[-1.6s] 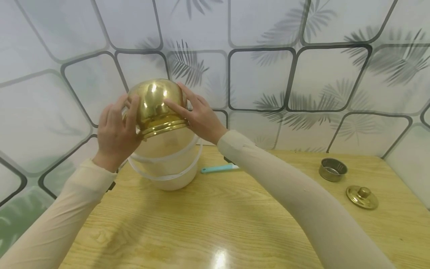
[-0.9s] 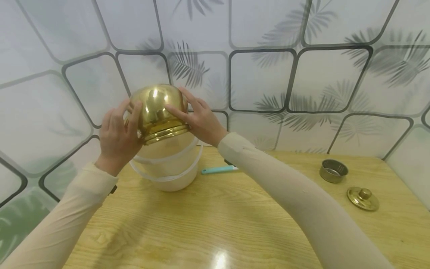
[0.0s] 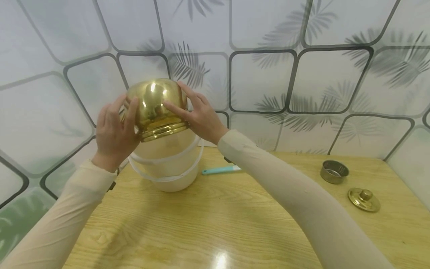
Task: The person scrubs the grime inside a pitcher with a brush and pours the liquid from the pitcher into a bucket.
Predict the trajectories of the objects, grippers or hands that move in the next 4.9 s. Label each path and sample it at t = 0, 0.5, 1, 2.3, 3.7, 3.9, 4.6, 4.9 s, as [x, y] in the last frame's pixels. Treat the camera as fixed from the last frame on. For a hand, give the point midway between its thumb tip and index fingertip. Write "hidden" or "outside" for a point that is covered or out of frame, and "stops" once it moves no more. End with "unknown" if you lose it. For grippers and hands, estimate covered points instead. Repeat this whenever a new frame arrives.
gold metal pitcher: [157, 108] [157, 111] [156, 117] [159, 126] stops
left hand: [139, 107] [140, 110] [139, 115] [141, 125] [144, 128] [143, 127] stops
right hand: [175, 107] [176, 109] [175, 115] [177, 122] stops

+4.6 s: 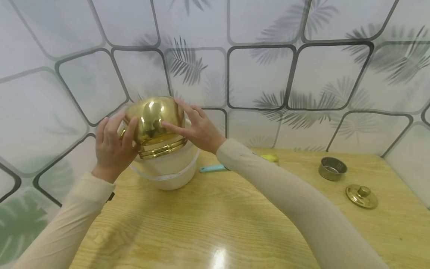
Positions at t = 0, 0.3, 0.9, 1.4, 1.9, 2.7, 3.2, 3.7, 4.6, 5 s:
left hand: [137, 124] [136, 124] [132, 122] [133, 122] [134, 122] [135, 122] [140, 125] [142, 129] [146, 127] [149, 133]

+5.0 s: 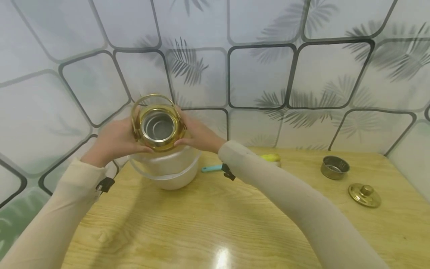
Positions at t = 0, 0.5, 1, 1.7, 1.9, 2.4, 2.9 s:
gold metal pitcher: [158, 127] [160, 120] [185, 123] [245, 147] [257, 154] [269, 169] [272, 173]
left hand: [151, 133] [150, 125] [175, 131] [235, 148] [247, 157] [259, 172] [262, 173]
right hand: [175, 124] [178, 119] [202, 121] [258, 146] [269, 153] [281, 169] [284, 172]

